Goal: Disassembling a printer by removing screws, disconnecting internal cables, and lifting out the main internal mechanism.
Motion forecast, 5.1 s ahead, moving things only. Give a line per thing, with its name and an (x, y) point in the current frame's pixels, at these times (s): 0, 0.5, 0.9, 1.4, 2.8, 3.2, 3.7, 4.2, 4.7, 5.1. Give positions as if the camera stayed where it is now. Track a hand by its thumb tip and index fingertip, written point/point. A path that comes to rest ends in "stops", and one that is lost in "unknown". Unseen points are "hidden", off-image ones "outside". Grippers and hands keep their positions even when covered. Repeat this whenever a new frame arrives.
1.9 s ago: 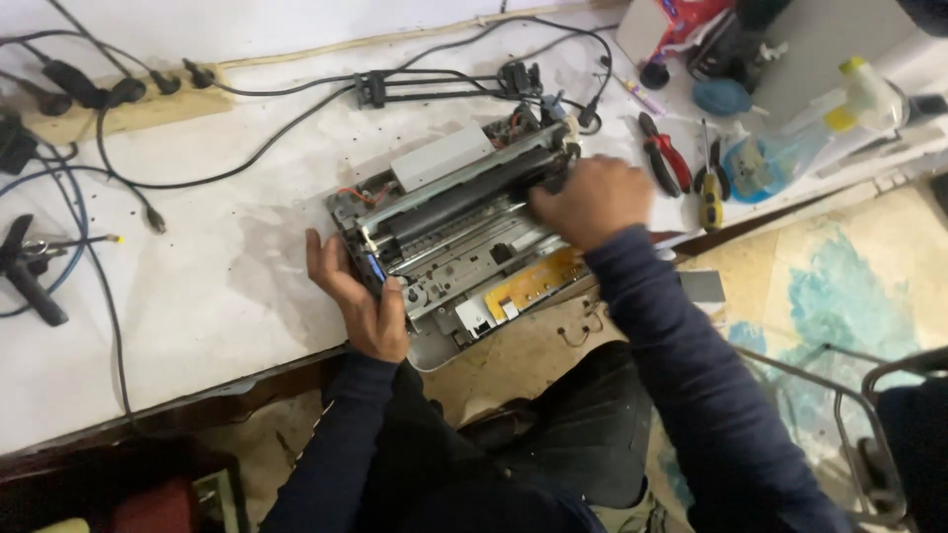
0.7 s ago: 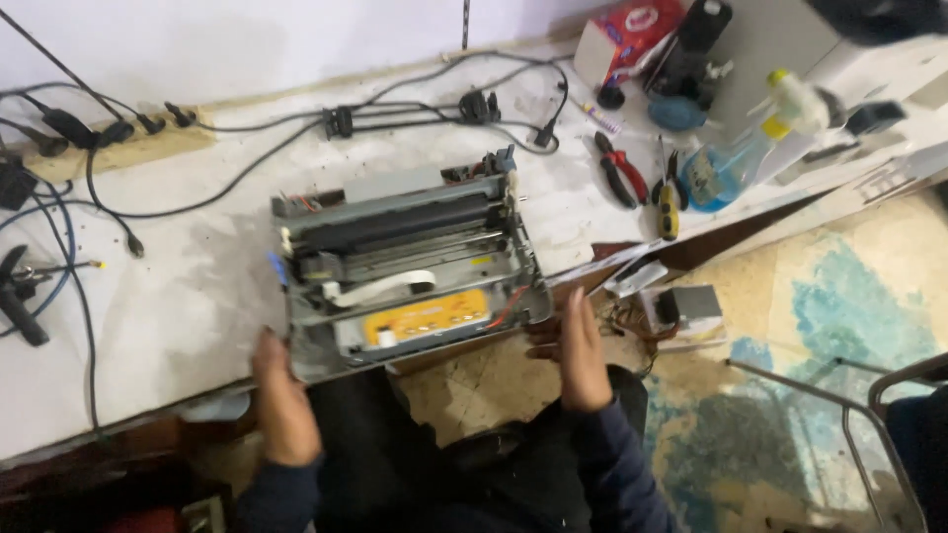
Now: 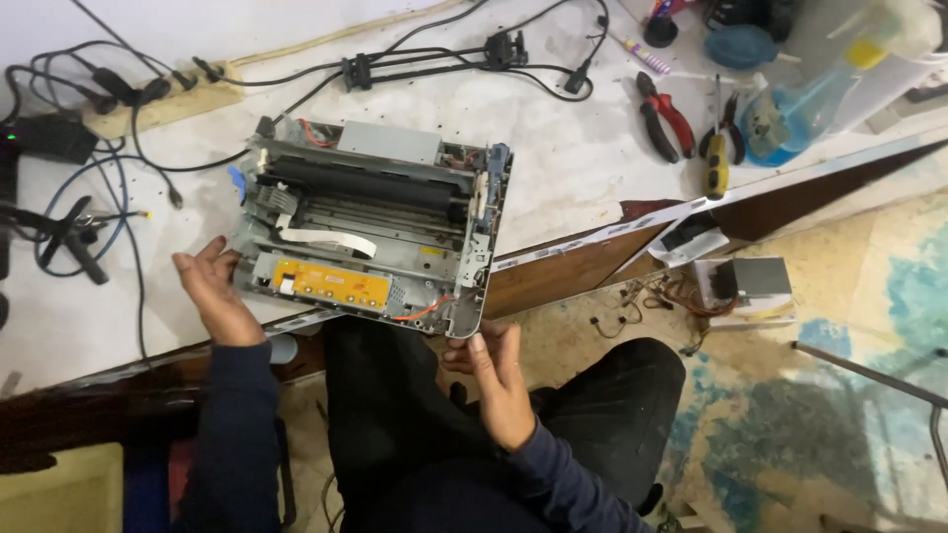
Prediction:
opened grey printer chassis: (373, 225) (375, 236) (392, 230) (388, 235) (386, 234) (386, 234) (364, 234) stops
black power cable with plug: (576, 80) (576, 80) (576, 80) (576, 80) (586, 62) (529, 117) (519, 128) (524, 128) (545, 111) (539, 112)
left hand: (176, 269)/(221, 239) (188, 281)/(213, 250) (269, 213)/(249, 210) (306, 203)/(288, 211) (429, 413)/(421, 380) (474, 375)/(475, 351) (460, 373)/(455, 345) (459, 372)/(460, 340) stops
right hand: (477, 344)/(472, 330) (484, 331)/(479, 307) (485, 331)/(485, 294) (478, 331)/(482, 291) (584, 53)/(611, 59) (533, 100)/(533, 110) (512, 118)/(519, 133) (509, 121)/(520, 139) (524, 96)/(539, 110) (525, 109)/(526, 121)

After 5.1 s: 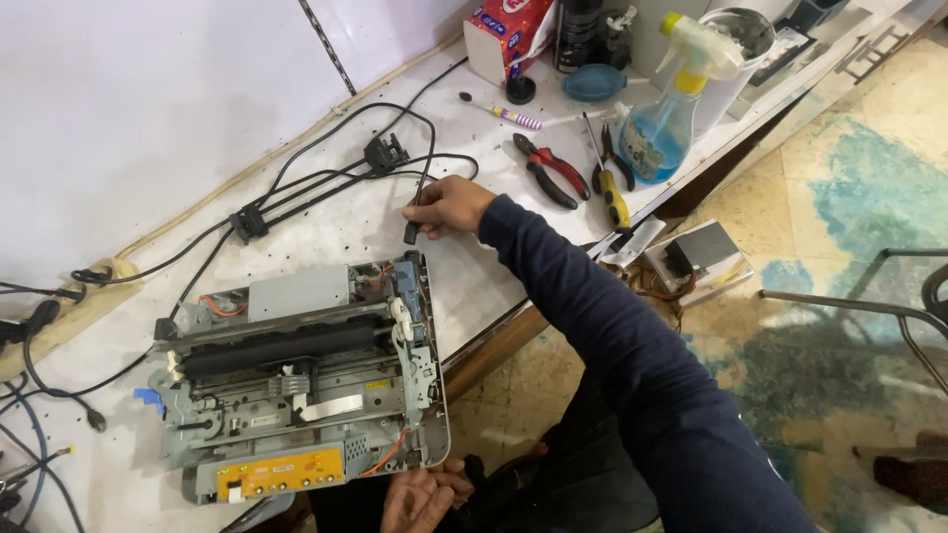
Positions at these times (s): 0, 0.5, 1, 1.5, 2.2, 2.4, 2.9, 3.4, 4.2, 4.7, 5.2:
opened grey printer chassis: (299, 376) (305, 374) (307, 375) (317, 379) (329, 355) (335, 350) (338, 346) (338, 324) stops
black power cable with plug: (412, 230) (415, 240) (414, 240) (408, 242) (403, 239) (400, 236) (356, 210) stops
left hand: (444, 495)/(433, 452) (447, 492)/(437, 450) (450, 480)/(445, 450) (447, 468)/(455, 450) (426, 460)/(432, 439) (431, 459)/(428, 439) (442, 474)/(434, 440) (451, 430)/(457, 417) (443, 407)/(454, 400) stops
right hand: (407, 214)/(414, 222) (405, 226)/(419, 236) (402, 216)/(413, 241) (404, 231)/(413, 247) (404, 230)/(412, 239) (405, 231)/(413, 238) (402, 220)/(413, 230) (403, 205)/(409, 215) (411, 198)/(422, 218) stops

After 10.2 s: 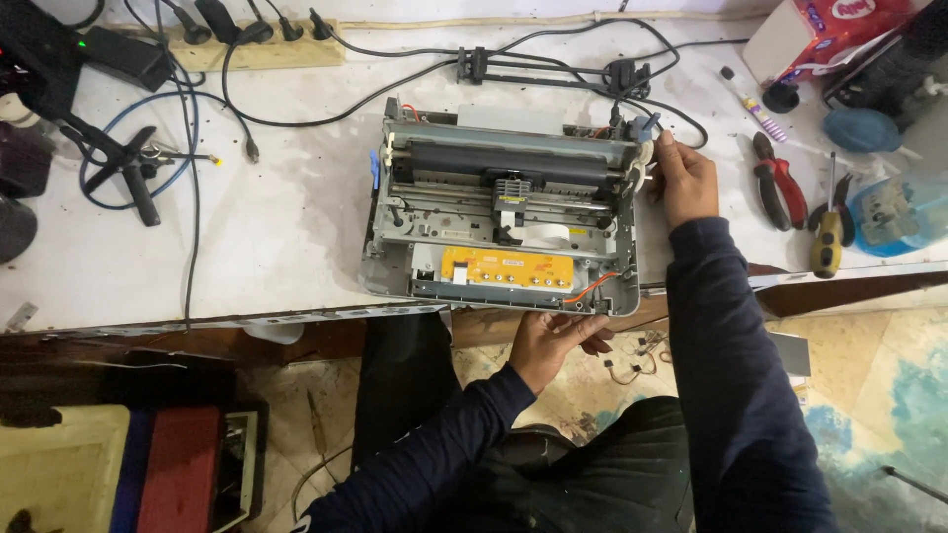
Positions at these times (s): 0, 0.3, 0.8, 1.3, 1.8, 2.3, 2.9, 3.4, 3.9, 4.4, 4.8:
black power cable with plug: (615, 114) (615, 114) (615, 114) (615, 114) (623, 118) (620, 121) (623, 119) (624, 115) (658, 112) (650, 115) (650, 115)
left hand: (604, 321)/(603, 319) (604, 320)/(602, 317) (603, 318)/(602, 321) (602, 318)/(602, 323) (588, 319)/(598, 316) (588, 315)/(595, 314) (588, 318)/(596, 314) (588, 318)/(594, 317) (589, 322)/(599, 323) (500, 439)/(507, 433) (340, 187)/(350, 163)
right hand: (666, 133)/(648, 159) (667, 132)/(647, 157) (666, 134)/(646, 158) (659, 134)/(643, 161) (635, 114)/(633, 120) (629, 113)/(626, 116) (623, 106)/(633, 112) (623, 100)/(636, 112) (688, 93)/(699, 113) (691, 372)/(680, 372) (559, 419)/(570, 399)

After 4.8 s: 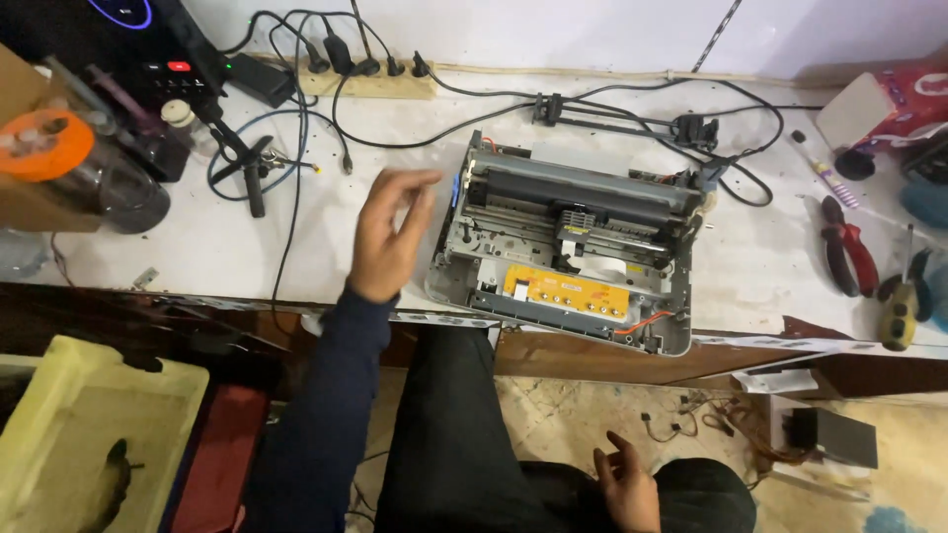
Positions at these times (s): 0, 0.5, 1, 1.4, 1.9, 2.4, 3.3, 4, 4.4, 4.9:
opened grey printer chassis: (567, 244) (567, 244) (567, 244) (567, 244) (567, 244) (567, 244) (573, 250) (570, 298) (568, 300) (586, 299)
left hand: (429, 201)/(440, 182) (489, 146)/(461, 173) (495, 149)/(469, 165) (498, 153)/(471, 166) (455, 181)/(455, 176) (461, 186)/(462, 184) (444, 272)/(432, 244) (385, 291)/(396, 241) (473, 421)/(511, 417) (504, 415)/(555, 386)
right hand: (599, 459)/(612, 441) (601, 452)/(610, 437) (600, 452)/(610, 438) (600, 453)/(608, 439) (594, 454)/(603, 442) (602, 457)/(610, 444) (717, 338)/(686, 332) (620, 456)/(597, 410) (708, 425)/(644, 410) (797, 367)/(734, 335)

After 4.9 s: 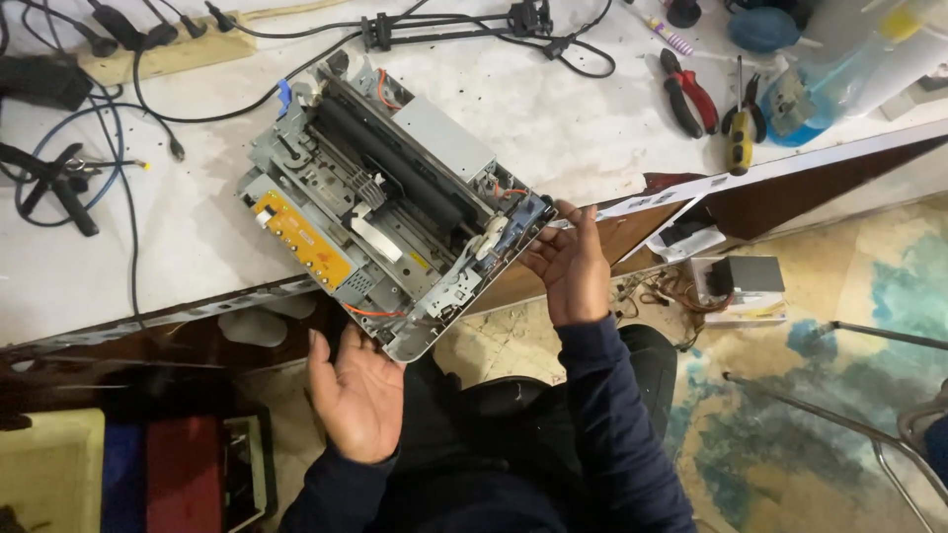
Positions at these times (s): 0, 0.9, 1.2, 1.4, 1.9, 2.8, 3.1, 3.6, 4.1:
opened grey printer chassis: (393, 207) (387, 218) (375, 211) (368, 209) (348, 189) (357, 159) (349, 152) stops
left hand: (315, 341)/(375, 299) (188, 302)/(234, 273) (170, 308)/(222, 277) (163, 312)/(201, 258) (125, 252)/(169, 208) (101, 170)/(155, 137) (110, 165)/(150, 136) (103, 164)/(147, 134) (98, 166)/(150, 138)
right hand: (595, 212)/(553, 201) (478, 390)/(469, 343) (442, 392)/(426, 348) (428, 384)/(405, 338) (375, 380)/(352, 320) (331, 343)/(312, 301) (415, 319)/(408, 307) (429, 344)/(429, 344) (427, 321)/(425, 326)

